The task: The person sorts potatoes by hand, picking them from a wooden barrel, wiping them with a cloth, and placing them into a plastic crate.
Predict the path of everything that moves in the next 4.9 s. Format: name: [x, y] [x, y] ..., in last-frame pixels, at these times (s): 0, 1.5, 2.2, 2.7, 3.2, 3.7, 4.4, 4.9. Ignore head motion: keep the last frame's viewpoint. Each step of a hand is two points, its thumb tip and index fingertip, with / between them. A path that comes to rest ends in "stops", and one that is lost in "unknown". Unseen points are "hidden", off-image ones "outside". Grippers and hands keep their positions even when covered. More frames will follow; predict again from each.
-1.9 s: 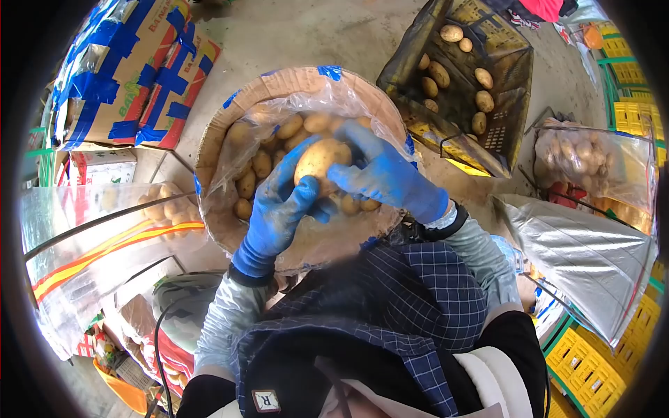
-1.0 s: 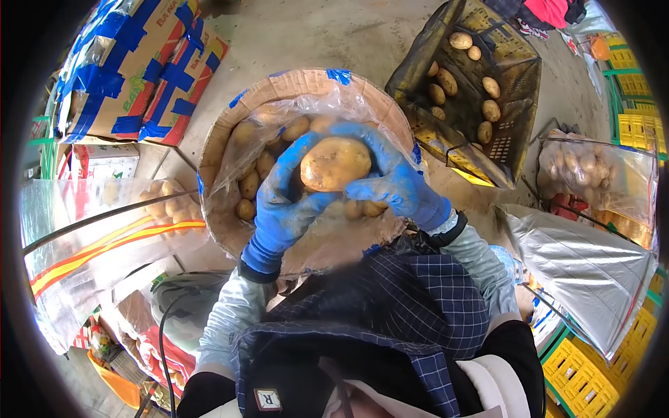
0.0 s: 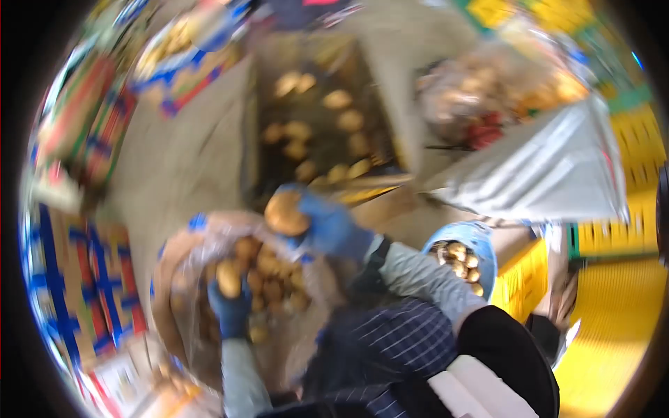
large oval potato: [286, 212] [284, 155] stops
yellow potato: [229, 279] [250, 370] [292, 166] hidden hidden hidden hidden hidden
round yellow potato: hidden hidden hidden hidden [240, 279] [320, 144] [317, 88] [317, 88]
yellow-brown potato: hidden hidden hidden hidden hidden hidden [242, 277] [305, 162]
left hand: [235, 279]/[223, 272] [223, 416]/[208, 375] [243, 267]/[230, 257] [228, 268]/[219, 254] [216, 297]/[221, 285] [227, 291]/[219, 286] [230, 295]/[229, 277] [241, 291]/[229, 277]
right hand: [305, 199]/[283, 190] [267, 387]/[225, 347] [300, 152]/[283, 163] [249, 220]/[248, 215] [245, 307]/[220, 276] [293, 172]/[278, 184] [238, 293]/[219, 271] [289, 170]/[275, 184]

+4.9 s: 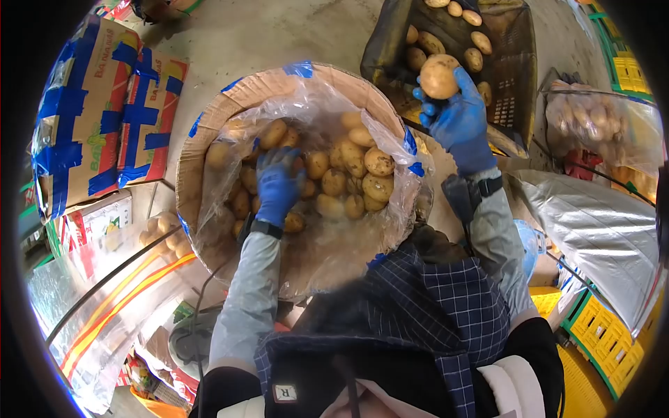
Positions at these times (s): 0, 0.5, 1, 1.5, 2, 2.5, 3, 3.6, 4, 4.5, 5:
yellow-brown potato: [440, 76] [422, 71] [405, 66] [405, 66] [405, 66] [405, 66] [405, 66] [405, 66] hidden hidden hidden
blemished oval potato: hidden [303, 159] [312, 174] [325, 190] [296, 176] [303, 179] [329, 182] [303, 235] [260, 291] hidden hidden
left hand: [304, 169]/[297, 149] [300, 174]/[311, 141] [268, 156]/[323, 154] [283, 182]/[330, 174] [261, 162]/[332, 165] [265, 157]/[334, 164] [297, 182]/[318, 180] [315, 253]/[288, 217] [242, 296]/[250, 260] [233, 289]/[267, 274] [217, 315]/[237, 296]
right hand: [458, 71]/[428, 75] [390, 112]/[376, 97] [339, 191]/[324, 147] [326, 210]/[322, 172] [365, 173]/[351, 160] [379, 150]/[373, 120] [340, 215]/[328, 163] [411, 153]/[400, 124] [460, 177]/[476, 131] [337, 281]/[338, 267] [342, 268]/[340, 251]

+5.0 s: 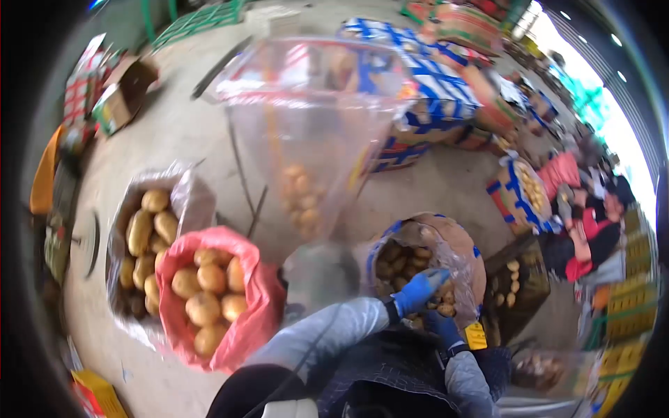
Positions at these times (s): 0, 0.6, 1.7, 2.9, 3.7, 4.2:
left hand: [447, 274]/[449, 278] [447, 289]/[445, 286] [478, 369]/[494, 344] [473, 356]/[477, 330] [447, 297]/[439, 279] [449, 287]/[439, 268]
right hand: [423, 325]/[423, 319] [484, 313]/[488, 313] [464, 338]/[468, 335] [458, 330]/[461, 332] [543, 294]/[548, 287] [488, 313]/[499, 309]

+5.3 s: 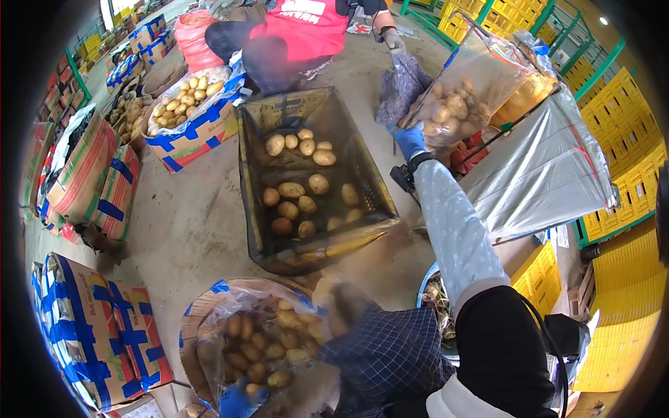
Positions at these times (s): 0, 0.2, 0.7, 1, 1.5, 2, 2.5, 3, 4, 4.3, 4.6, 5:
grey-purple cloth: [400, 89] [400, 89] [400, 89] [400, 89] [400, 89] [400, 89] [400, 89] [310, 122] [326, 149] [319, 129] [312, 157] [296, 129]
left hand: [265, 396]/[247, 383] [259, 397]/[240, 376] [256, 391]/[236, 373] [260, 395]/[239, 376] [271, 402]/[253, 385] [281, 413]/[264, 401] [288, 417]/[266, 404] [284, 401]/[268, 390] [293, 164]/[325, 158] [318, 180]/[322, 193] [324, 190]/[318, 192] [306, 169]/[300, 174]
right hand: [386, 126]/[421, 121] [386, 112]/[420, 105] [373, 113]/[398, 101] [374, 117]/[399, 102] [388, 124]/[402, 114] [363, 122]/[392, 100] [345, 104]/[377, 82] [325, 126]/[311, 127] [348, 170]/[331, 168] [349, 145]/[351, 131] [299, 144]/[310, 131] [298, 89]/[307, 87]

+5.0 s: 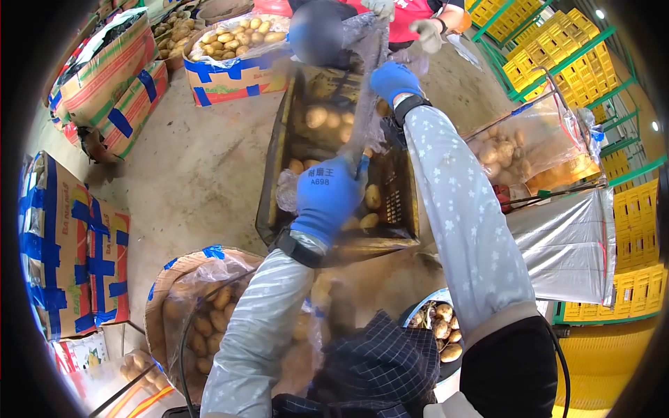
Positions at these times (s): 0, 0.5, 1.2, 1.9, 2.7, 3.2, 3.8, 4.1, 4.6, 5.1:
grey-purple cloth: [363, 115] [341, 108] [435, 340] hidden [297, 375] hidden hidden hidden hidden hidden
brown oval potato: hidden hidden hidden hidden hidden [225, 380] [220, 395] [217, 402] [213, 415] outside
left hand: [365, 164]/[354, 166] [339, 219]/[328, 231] [317, 335]/[306, 346] outside/[189, 411] [241, 306]/[224, 306] [203, 380]/[231, 367] outside/[206, 398] [187, 415]/[206, 400] outside/[217, 402] outside/[192, 402]
right hand: [375, 73]/[383, 75] [391, 46]/[389, 60] [377, 253]/[378, 250] outside/[193, 408] [365, 365]/[356, 336] [264, 412]/[239, 394] outside outside/[192, 417] [209, 411]/[196, 400] [227, 406]/[216, 384]

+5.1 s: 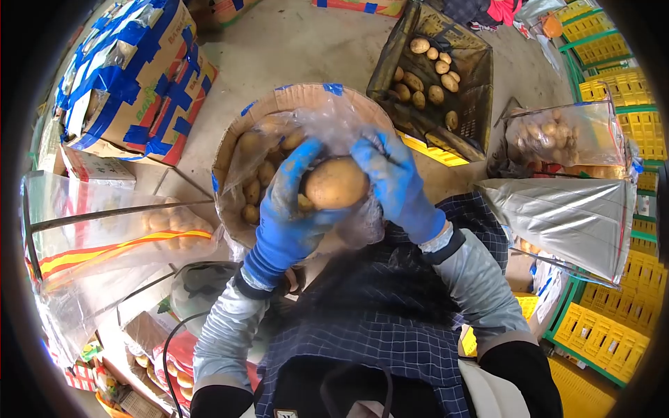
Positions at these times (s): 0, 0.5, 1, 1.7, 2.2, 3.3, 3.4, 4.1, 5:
grey-purple cloth: [340, 141] [313, 167] [409, 128] [433, 108] [377, 92] [337, 140] [333, 153] [300, 163] [437, 128]
brown oval potato: [336, 183] [377, 131] [405, 98] hidden hidden hidden hidden hidden hidden
long yellow potato: hidden hidden hidden hidden [316, 163] [320, 181] [318, 186] [315, 154] hidden
left hand: [343, 205]/[312, 145] [339, 208]/[315, 148] [305, 145]/[286, 118] [360, 166]/[349, 157] [291, 159]/[316, 138] [283, 157]/[326, 171] [282, 155]/[328, 169] [277, 168]/[313, 171] [380, 177]/[373, 154]
right hand: [354, 157]/[349, 136] [349, 174]/[340, 151] [407, 94]/[397, 82] [443, 93]/[437, 85] [410, 114]/[387, 85] [336, 166]/[334, 136] [334, 167]/[329, 145] [338, 206]/[311, 190] [444, 107]/[439, 102]

